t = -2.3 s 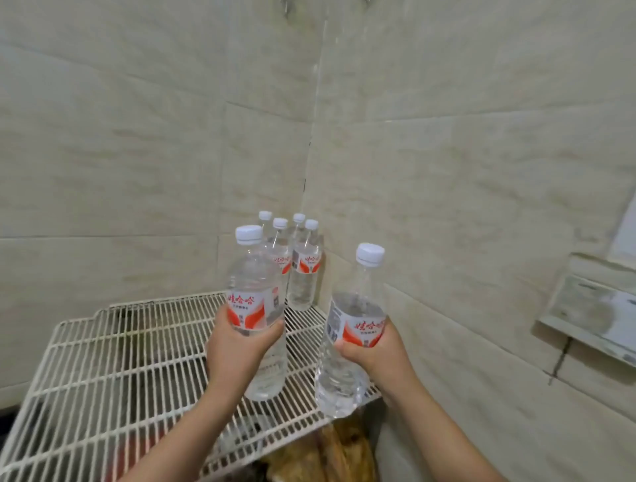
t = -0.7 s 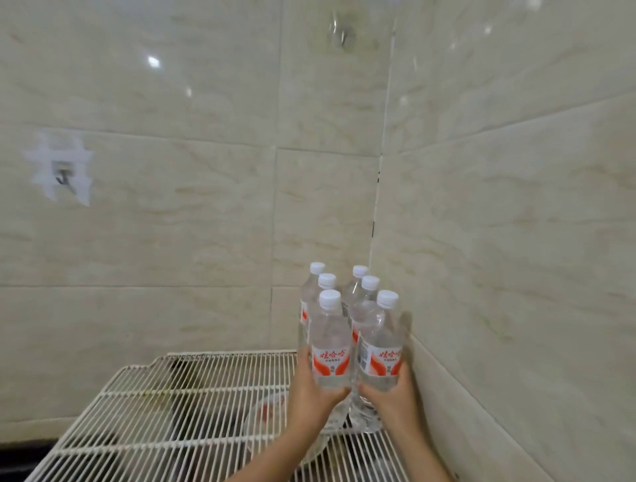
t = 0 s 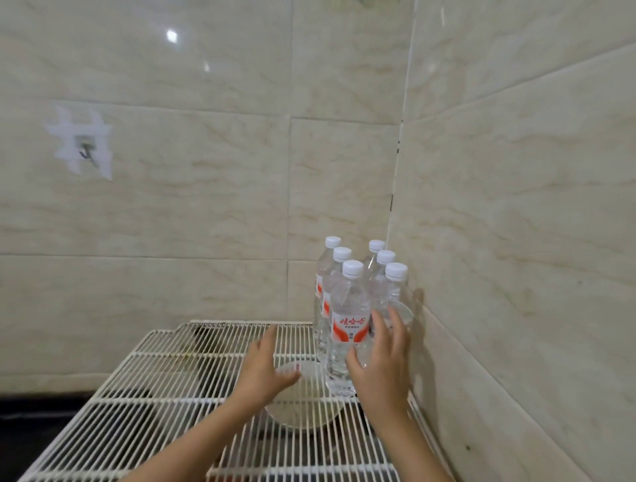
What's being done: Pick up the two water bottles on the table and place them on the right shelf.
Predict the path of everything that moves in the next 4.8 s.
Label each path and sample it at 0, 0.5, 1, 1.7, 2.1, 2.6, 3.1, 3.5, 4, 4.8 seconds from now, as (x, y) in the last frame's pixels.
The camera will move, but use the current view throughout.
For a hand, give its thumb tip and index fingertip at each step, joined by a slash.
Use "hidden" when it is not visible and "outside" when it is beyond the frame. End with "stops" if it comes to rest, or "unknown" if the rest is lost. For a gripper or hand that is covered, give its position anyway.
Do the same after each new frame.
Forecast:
left hand: (304, 372)/(274, 318) outside unknown
right hand: (345, 350)/(369, 305) (55, 469)/(64, 414) unknown

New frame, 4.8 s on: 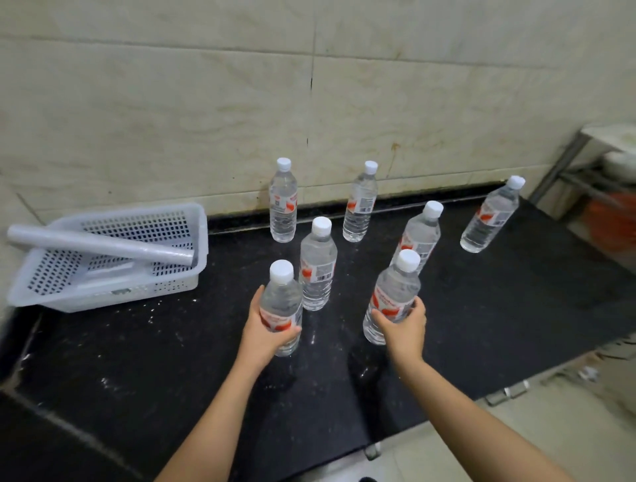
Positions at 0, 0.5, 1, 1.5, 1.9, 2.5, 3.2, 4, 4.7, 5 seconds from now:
clear water bottle with red label: (281, 309) (282, 312) (323, 325) (510, 329) outside outside outside outside outside outside
clear water bottle with red label: (393, 298) (395, 302) (422, 342) outside outside outside outside outside outside outside
left hand: (300, 333)/(268, 290) (303, 331)/(274, 302) (335, 348)/(324, 312) (516, 357)/(512, 315) outside outside outside outside outside outside
right hand: (366, 314)/(405, 295) (372, 315)/(399, 299) (401, 358)/(411, 332) (617, 406)/(606, 375) outside outside outside outside outside outside

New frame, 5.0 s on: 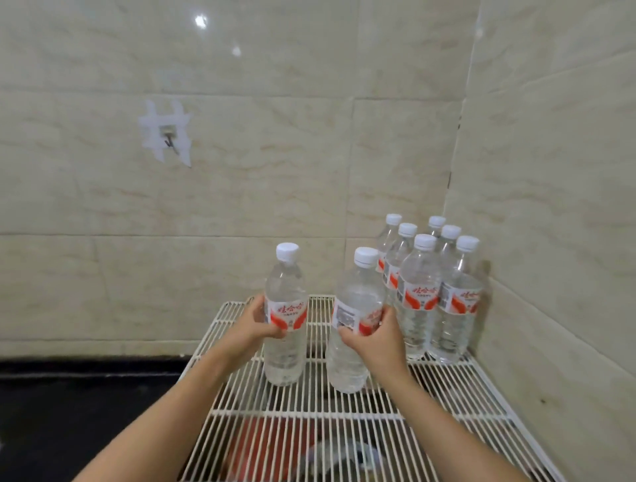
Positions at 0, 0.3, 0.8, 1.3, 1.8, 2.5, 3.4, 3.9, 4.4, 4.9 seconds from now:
clear water bottle with red label: (286, 314) (277, 312) (282, 309) (275, 256) (313, 254) (321, 261) stops
clear water bottle with red label: (356, 319) (356, 319) (353, 315) (351, 260) stops
left hand: (293, 342)/(291, 305) (276, 347)/(287, 308) (307, 328)/(280, 309) (294, 271)/(277, 259) (330, 268)/(308, 256) (320, 288)/(290, 263) outside unknown
right hand: (334, 327)/(363, 305) (331, 324)/(372, 311) (329, 323)/(366, 308) (334, 265)/(364, 258) (335, 284)/(374, 265) (356, 319)/(364, 294) outside outside outside outside

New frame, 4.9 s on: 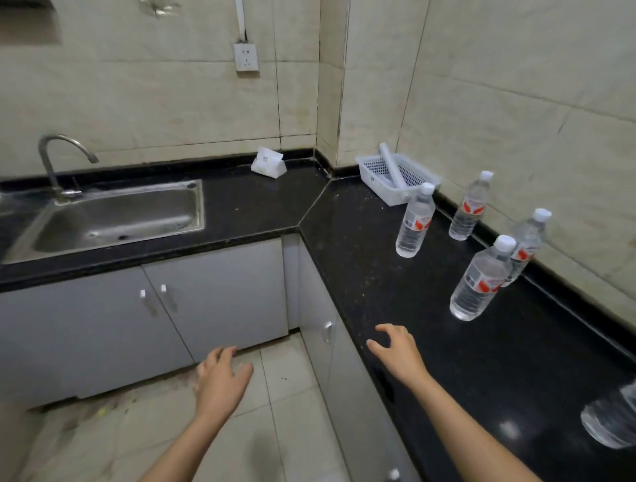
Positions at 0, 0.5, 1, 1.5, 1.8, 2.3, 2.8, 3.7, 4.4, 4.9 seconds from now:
clear water bottle with red label: (414, 221) (414, 221) (414, 221) (415, 220) (417, 224) (412, 235) (400, 296) outside hidden hidden
clear water bottle with red label: (481, 279) (481, 279) (481, 279) (482, 277) (476, 282) (435, 285) (378, 363) outside hidden hidden
left hand: (249, 361)/(236, 347) (306, 274)/(303, 266) (364, 262)/(363, 249) (415, 234)/(407, 204) (426, 232)/(414, 212) (404, 241)/(418, 230) (380, 297)/(412, 300) outside unknown
right hand: (368, 341)/(376, 327) (406, 307)/(419, 307) (437, 320)/(461, 323) (458, 278)/(493, 279) (454, 274)/(484, 290) (425, 276)/(447, 294) (380, 345)/(388, 381) outside unknown

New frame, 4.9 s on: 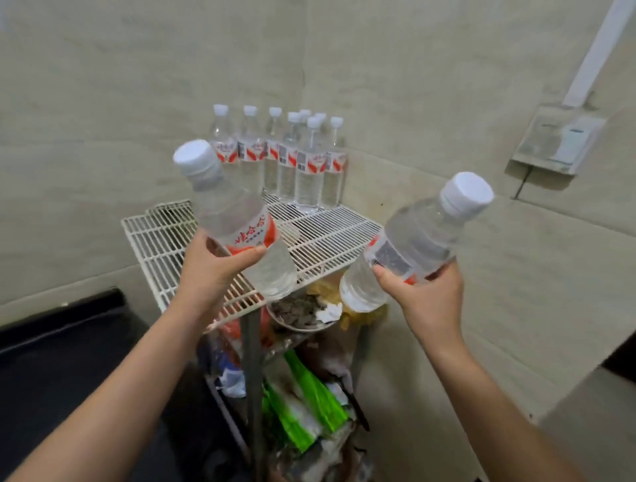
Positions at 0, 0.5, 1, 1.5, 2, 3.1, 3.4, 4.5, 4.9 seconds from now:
clear water bottle with red label: (237, 223) (204, 181) (205, 175) (213, 172) (230, 171) (245, 159) (245, 160) hidden hidden
clear water bottle with red label: (409, 245) (302, 178) (261, 160) (263, 159) (264, 160) (268, 158) (268, 158) hidden hidden
left hand: (270, 257)/(250, 216) (226, 199)/(205, 179) (222, 189)/(202, 174) (226, 188)/(210, 170) (240, 184)/(228, 168) (248, 174)/(226, 158) (220, 210)/(203, 201) unknown
right hand: (368, 272)/(405, 238) (282, 193)/(303, 177) (247, 162)/(269, 164) (248, 159)/(273, 160) (249, 171)/(277, 159) (276, 191)/(276, 188) (261, 201)/(256, 200) outside unknown

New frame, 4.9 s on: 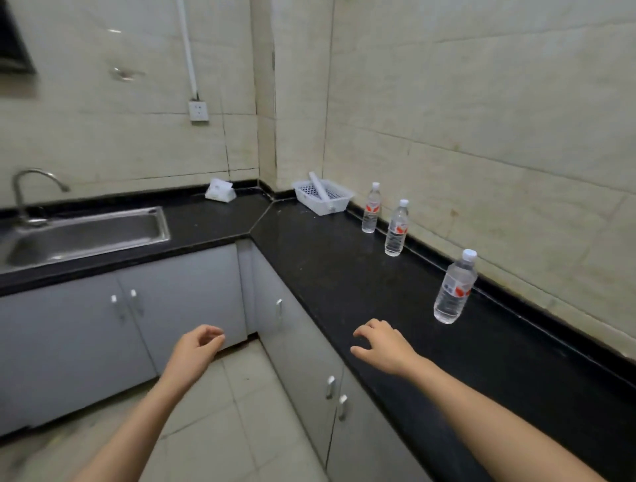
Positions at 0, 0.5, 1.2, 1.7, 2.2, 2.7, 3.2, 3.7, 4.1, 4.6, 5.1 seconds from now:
clear water bottle with red label: (372, 208) (372, 208) (372, 208) (372, 208) (372, 208) (366, 205) (334, 219) (330, 219) (330, 224) (371, 242) (483, 382)
clear water bottle with red label: (396, 229) (396, 229) (396, 229) (396, 229) (398, 227) (401, 234) (356, 242) (355, 249) (360, 255) (400, 293) outside
left hand: (223, 338)/(226, 336) (248, 266)/(252, 263) (320, 247)/(322, 246) (340, 231)/(342, 231) (361, 216)/(360, 209) (369, 210)/(367, 204) (338, 224)/(333, 218) (328, 229)/(329, 217) (328, 235)/(330, 224) (369, 254)/(369, 242) (470, 415)/(481, 380)
right hand: (351, 346)/(354, 332) (341, 269)/(344, 267) (371, 257)/(374, 259) (370, 237)/(374, 239) (381, 221)/(403, 221) (391, 222)/(410, 226) (341, 232)/(360, 234) (333, 238)/(364, 245) (341, 250)/(357, 246) (373, 285)/(391, 281) outside

